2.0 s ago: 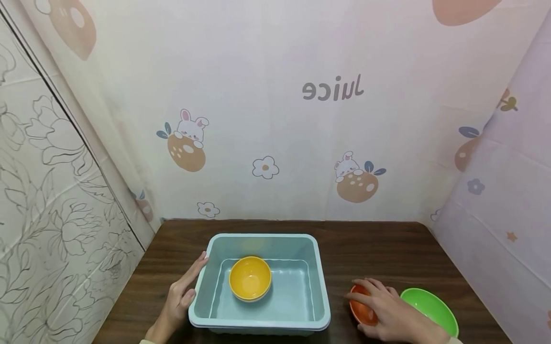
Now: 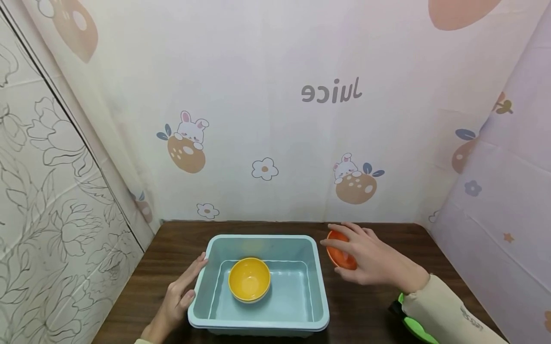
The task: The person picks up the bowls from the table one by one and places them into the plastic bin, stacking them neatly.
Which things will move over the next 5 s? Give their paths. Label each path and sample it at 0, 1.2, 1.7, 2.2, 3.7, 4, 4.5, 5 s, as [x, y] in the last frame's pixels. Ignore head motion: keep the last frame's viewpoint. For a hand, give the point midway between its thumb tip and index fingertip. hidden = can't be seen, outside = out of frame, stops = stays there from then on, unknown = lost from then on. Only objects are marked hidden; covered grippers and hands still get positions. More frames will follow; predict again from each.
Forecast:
orange bowl: [347, 249] [283, 249] [261, 258] [249, 265] [247, 278] stops
right hand: [337, 259] [274, 262] [252, 271] [240, 278] [239, 292] [238, 294] [239, 293] [235, 283]

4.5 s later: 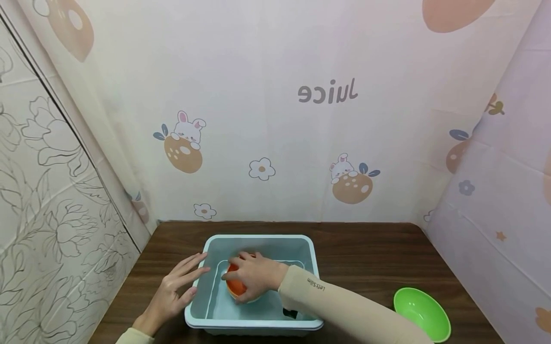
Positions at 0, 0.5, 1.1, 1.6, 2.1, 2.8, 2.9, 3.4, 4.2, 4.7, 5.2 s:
right hand: [236, 293] [232, 283] [248, 257] [279, 244] [305, 240] [344, 246] [351, 249] [376, 267] [402, 292] [401, 300] [402, 307]

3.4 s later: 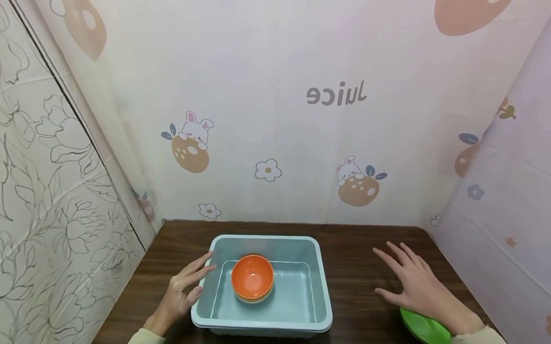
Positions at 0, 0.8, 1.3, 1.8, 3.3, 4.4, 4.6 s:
green bowl: [428, 320] [428, 320] [428, 320] [426, 316] [400, 296] [370, 258] [368, 255]
right hand: [383, 270] [409, 296] [407, 304] [408, 311] [385, 302] [359, 266] [357, 263]

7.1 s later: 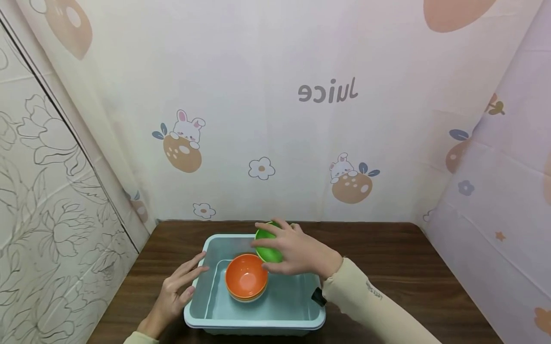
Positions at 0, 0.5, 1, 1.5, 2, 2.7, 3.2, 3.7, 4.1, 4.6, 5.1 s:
green bowl: [274, 243] [257, 251] [248, 259] [244, 268] [244, 273] stops
right hand: [264, 259] [247, 269] [236, 277] [232, 288] [233, 292] [233, 294] [233, 294] [233, 292] [233, 290] [236, 281] [283, 233]

